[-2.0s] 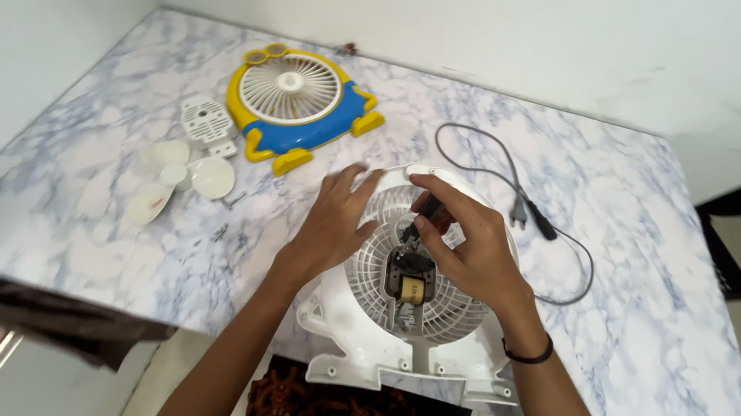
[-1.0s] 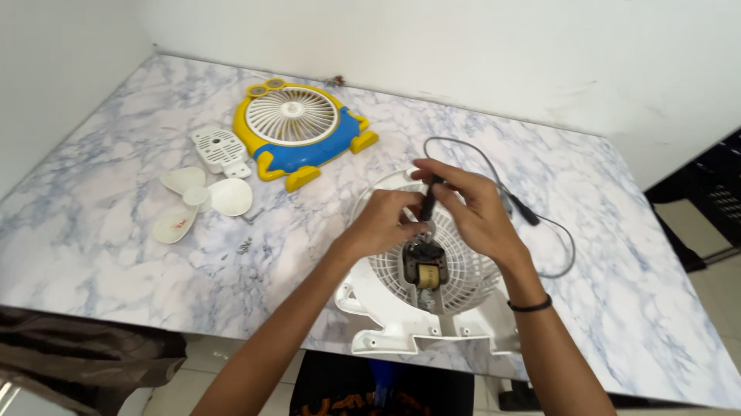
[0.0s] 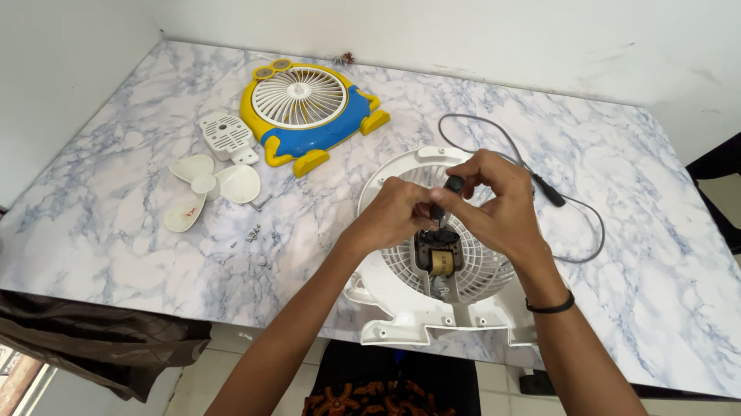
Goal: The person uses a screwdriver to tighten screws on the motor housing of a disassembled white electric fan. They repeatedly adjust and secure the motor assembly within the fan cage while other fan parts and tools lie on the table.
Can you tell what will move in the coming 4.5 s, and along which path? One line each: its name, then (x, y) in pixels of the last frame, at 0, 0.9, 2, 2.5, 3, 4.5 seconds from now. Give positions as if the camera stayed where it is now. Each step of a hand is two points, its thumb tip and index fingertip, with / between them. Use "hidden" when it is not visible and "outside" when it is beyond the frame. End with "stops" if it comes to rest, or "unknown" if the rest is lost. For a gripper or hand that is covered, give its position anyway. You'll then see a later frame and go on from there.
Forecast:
left hand: (432, 228)/(434, 211) (434, 223)/(438, 210) (433, 213)/(435, 173) (439, 220)/(438, 182) (444, 227)/(432, 176) (437, 222)/(430, 152)
right hand: (436, 195)/(449, 177) (455, 184)/(443, 159) (458, 189)/(447, 165) (450, 189)/(448, 173) (440, 206)/(448, 185) (440, 201)/(437, 178)

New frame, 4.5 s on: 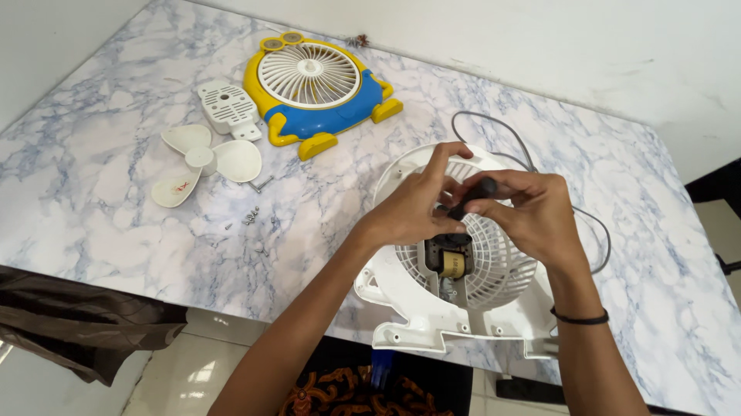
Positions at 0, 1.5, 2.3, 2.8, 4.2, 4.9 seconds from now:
left hand: (462, 228)/(464, 154) (464, 222)/(460, 162) (468, 228)/(459, 170) (465, 228)/(464, 169) (464, 230)/(454, 192) (472, 234)/(454, 179)

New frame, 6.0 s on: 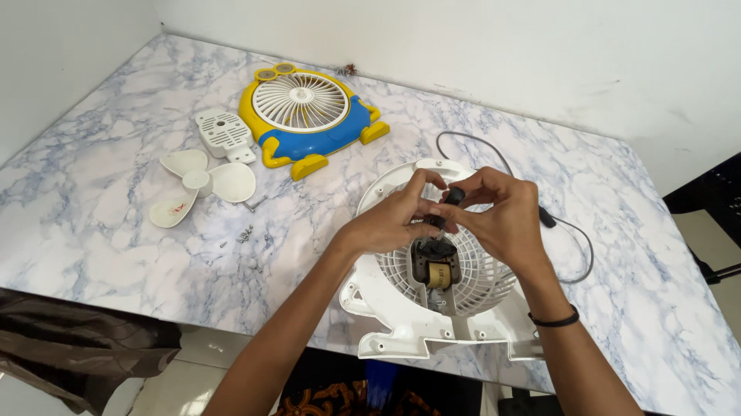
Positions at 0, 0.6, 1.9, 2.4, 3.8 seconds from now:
black-handled screwdriver: (447, 207) (416, 168) (414, 174) (412, 180) (415, 183)
left hand: (436, 232)/(441, 191) (424, 185)/(406, 150) (422, 192)/(402, 153) (420, 197)/(401, 155) (421, 201)/(402, 159)
right hand: (438, 207)/(454, 193) (447, 292)/(424, 239) (442, 289)/(423, 243) (447, 291)/(427, 254) (443, 258)/(435, 238)

